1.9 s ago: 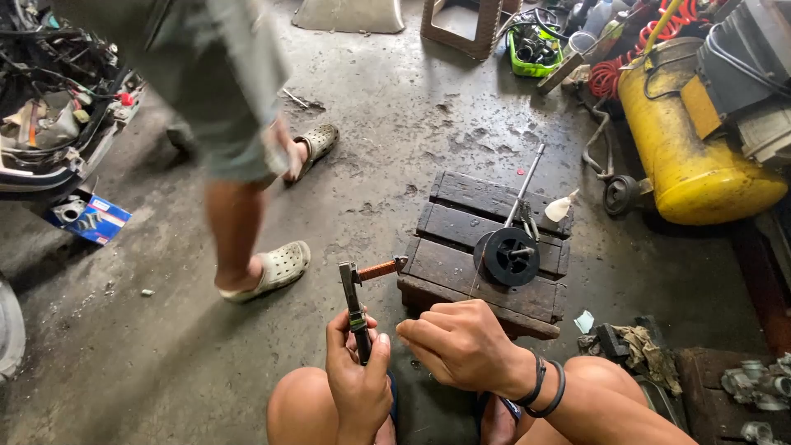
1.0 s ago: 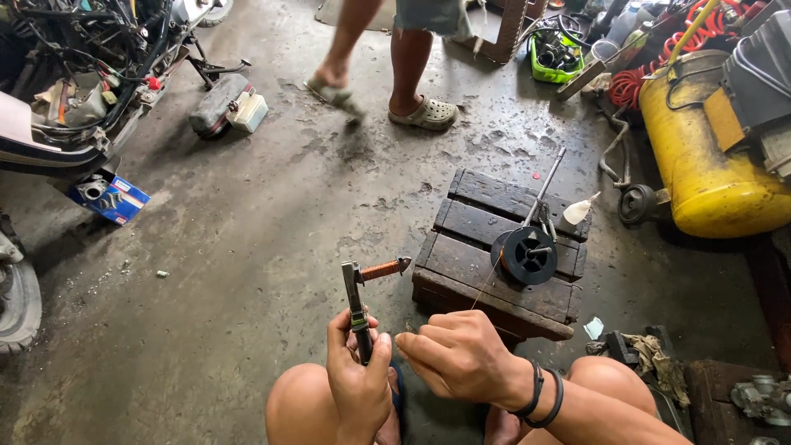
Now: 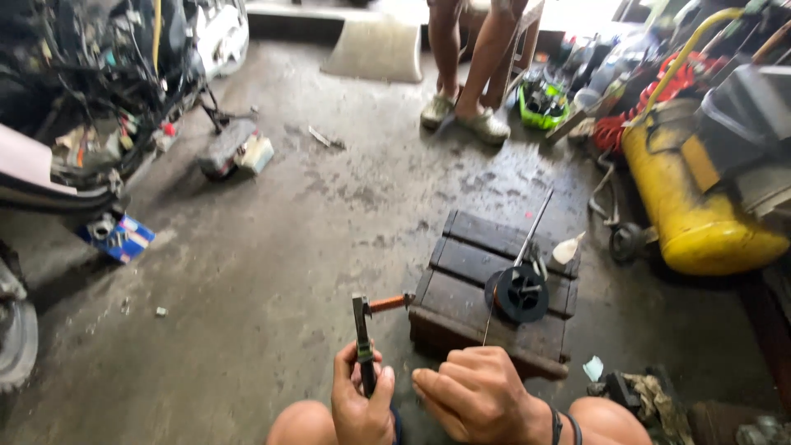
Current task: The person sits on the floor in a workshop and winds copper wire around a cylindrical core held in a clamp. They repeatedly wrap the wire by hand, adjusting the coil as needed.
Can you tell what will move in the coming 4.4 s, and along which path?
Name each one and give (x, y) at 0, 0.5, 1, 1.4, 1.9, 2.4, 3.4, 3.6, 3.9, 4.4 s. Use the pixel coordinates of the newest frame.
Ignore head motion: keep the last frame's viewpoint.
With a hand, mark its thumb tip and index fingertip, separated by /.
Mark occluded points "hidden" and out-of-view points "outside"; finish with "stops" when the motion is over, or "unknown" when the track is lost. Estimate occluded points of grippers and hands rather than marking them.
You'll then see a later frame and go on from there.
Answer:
black and green pliers: (365, 349) (373, 342) (383, 337) (387, 338) (380, 330) (386, 329) (380, 324) (374, 325) (369, 329) (375, 326)
copper-wound cylindrical core: (388, 303) (399, 300) (411, 299) (413, 299) (402, 291) (403, 288) (396, 279) (389, 280) (377, 285) (391, 281)
thin copper wire strand: (413, 365) (424, 360) (426, 356) (428, 353) (429, 351) stops
left hand: (387, 366)/(368, 345) (393, 367)/(379, 341) (398, 366)/(390, 339) (399, 365)/(399, 342) (390, 344)/(384, 331) (400, 372)/(407, 345) (409, 369)/(398, 330) (403, 371)/(399, 339) stops
right hand: (415, 390)/(419, 378) (426, 380)/(431, 374) (429, 378)/(434, 372) (431, 377)/(436, 370) (433, 374)/(437, 365) (436, 373)/(435, 364) (439, 365)/(439, 357) stops

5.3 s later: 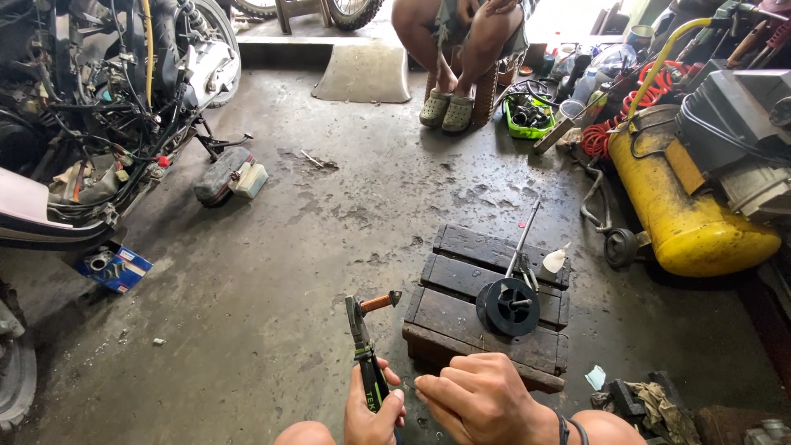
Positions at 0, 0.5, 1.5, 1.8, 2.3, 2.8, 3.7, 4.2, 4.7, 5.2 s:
black and green pliers: (363, 350) (362, 351) (354, 354) (358, 352) (359, 353) (359, 354) (330, 371) (338, 385) (377, 404) (372, 392)
copper-wound cylindrical core: (377, 303) (375, 304) (369, 306) (372, 305) (373, 306) (373, 306) (343, 320) (356, 332) (407, 352) (401, 339)
thin copper wire strand: (413, 372) (413, 372) (399, 382) (401, 378) (405, 378) (404, 378) (371, 397) (354, 381) (376, 300) (384, 374)
left hand: (398, 389)/(389, 370) (397, 386)/(388, 369) (389, 386)/(379, 373) (393, 385)/(381, 372) (394, 386)/(382, 373) (394, 383)/(382, 374) (365, 396)/(356, 394) (367, 417)/(353, 403) (399, 444)/(383, 409) (390, 429)/(368, 395)
right hand: (418, 393)/(423, 384) (418, 393)/(424, 386) (406, 403)/(409, 396) (410, 400)/(410, 392) (413, 397)/(415, 393) (412, 398)/(413, 393) (393, 408)/(378, 407) (366, 398)/(365, 386) (380, 297)/(381, 292) (395, 391)/(398, 383)

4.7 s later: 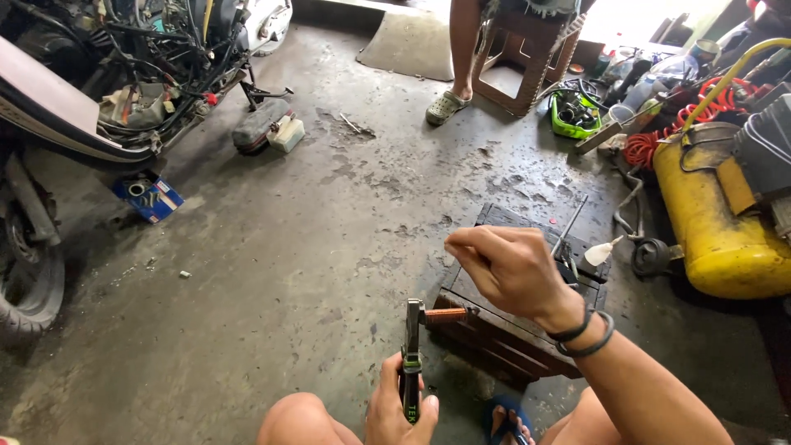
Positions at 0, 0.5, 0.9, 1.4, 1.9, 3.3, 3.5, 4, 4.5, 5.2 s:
copper-wound cylindrical core: (446, 315) (440, 302) (432, 301) (441, 304) (446, 303) (456, 309) (452, 303) (456, 306) (457, 311) (447, 299)
thin copper wire strand: (445, 252) (455, 318) (440, 320) (438, 318) (441, 315) (453, 266) (444, 316) (447, 289) (452, 284) (449, 326)
left hand: (431, 396)/(415, 364) (422, 383)/(400, 349) (424, 388)/(413, 364) (432, 392)/(421, 361) (434, 393)/(419, 357) (440, 396)/(422, 361) (438, 399)/(422, 357) (440, 402)/(423, 360) (444, 406)/(424, 365) (438, 396)/(423, 359)
right hand: (449, 250)/(451, 245) (469, 333)/(466, 330) (445, 334)/(448, 339) (444, 320)/(430, 310) (443, 312)/(461, 320) (460, 267)/(455, 264) (448, 320)/(461, 326) (466, 288)/(455, 299) (462, 281)/(456, 294) (450, 336)/(456, 341)

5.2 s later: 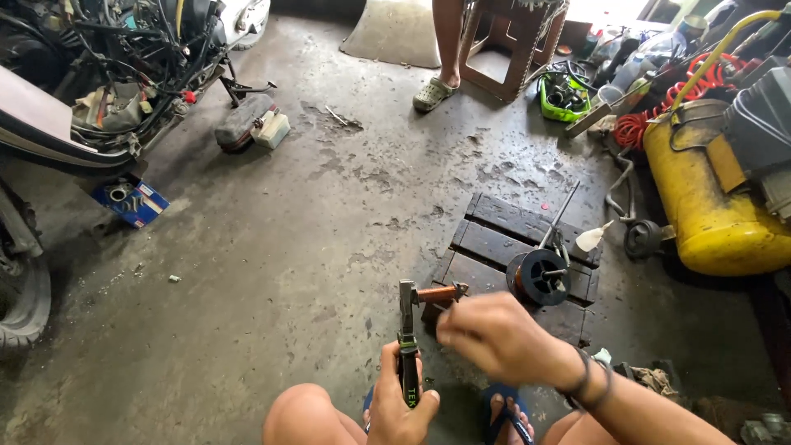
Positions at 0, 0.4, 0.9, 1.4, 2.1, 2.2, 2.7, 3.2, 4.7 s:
black and green pliers: (407, 342) (415, 348) (417, 354) (419, 351) (417, 347) (417, 345) (420, 344) (415, 343) (409, 342)
copper-wound cylindrical core: (438, 294) (449, 301) (453, 306) (455, 304) (451, 298) (450, 297) (451, 298) (445, 295) (439, 293)
thin copper wire strand: (438, 324) (444, 273) (447, 268) (449, 262) (448, 326) (454, 345) (453, 346) (448, 334) (439, 325)
left hand: (431, 393)/(416, 356) (442, 399)/(418, 356) (445, 402)/(423, 364) (445, 399)/(425, 363) (444, 399)/(425, 365) (439, 394)/(424, 360) stops
right hand: (439, 335)/(446, 338) (447, 276)/(449, 283) (449, 272)/(450, 273) (453, 264)/(451, 261) (453, 335)/(455, 341) (457, 357)/(464, 360) (456, 360)/(462, 360) (451, 347)/(457, 351) (445, 336)/(447, 346)

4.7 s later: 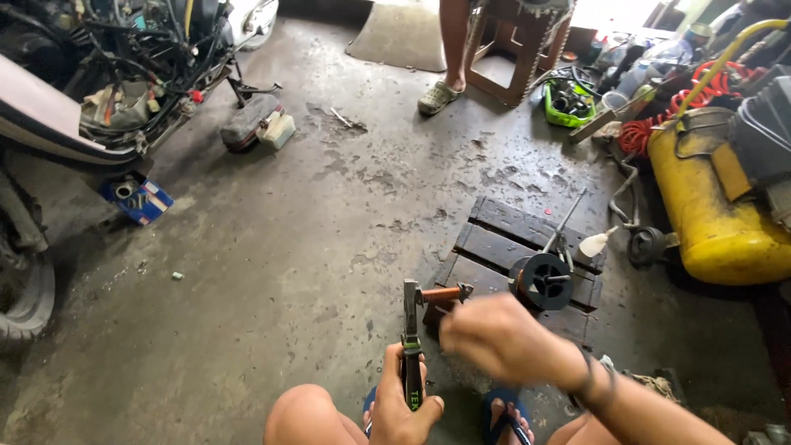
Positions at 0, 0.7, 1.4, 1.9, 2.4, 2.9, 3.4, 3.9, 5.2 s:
black and green pliers: (410, 342) (418, 347) (424, 355) (430, 355) (426, 354) (422, 355) (415, 352) (416, 355) (415, 364)
copper-wound cylindrical core: (441, 294) (451, 299) (461, 309) (468, 313) (464, 309) (454, 309) (449, 304) (450, 305) (451, 314)
thin copper wire strand: (441, 326) (458, 319) (452, 271) (457, 267) (457, 266) (462, 304) (454, 341) (441, 330) (437, 272)
left hand: (437, 396)/(421, 364) (444, 398)/(424, 362) (454, 411)/(433, 374) (447, 411)/(429, 369) (450, 406)/(430, 369) (443, 408)/(422, 369) (438, 408)/(421, 370) (442, 413)/(427, 376) (442, 413)/(422, 375)
right hand: (447, 337)/(449, 348) (475, 320)/(466, 331) (454, 271)/(451, 273) (459, 267)/(459, 267) (461, 263)/(460, 263) (475, 310)/(466, 312) (470, 362)/(465, 358) (445, 340)/(447, 347) (439, 272)/(440, 272)

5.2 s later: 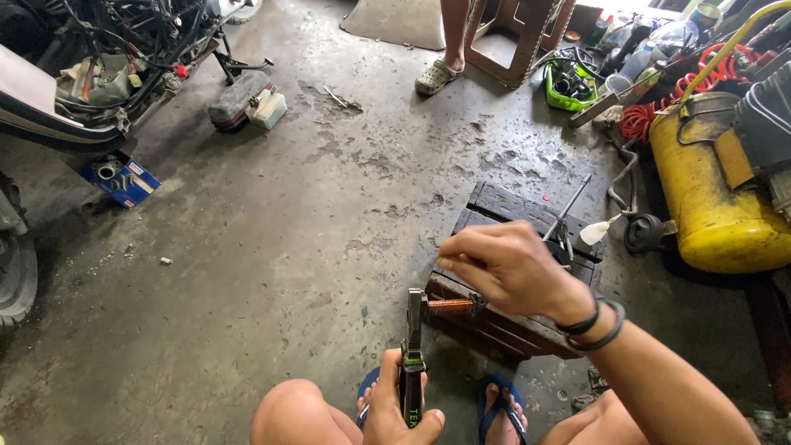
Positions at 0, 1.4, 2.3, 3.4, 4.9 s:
copper-wound cylindrical core: (450, 305) (447, 300) (464, 305) (467, 306) (453, 299)
thin copper wire strand: (438, 265) (459, 307) (445, 279) (455, 269) (458, 268)
left hand: (440, 406)/(419, 367) (433, 403)/(412, 364) (446, 412)/(426, 369) (458, 409)/(432, 368) (437, 402)/(419, 365)
right hand: (440, 265)/(441, 264) (488, 313)/(461, 311) (450, 279)/(447, 287) (456, 272)/(456, 271) (480, 267)/(472, 278)

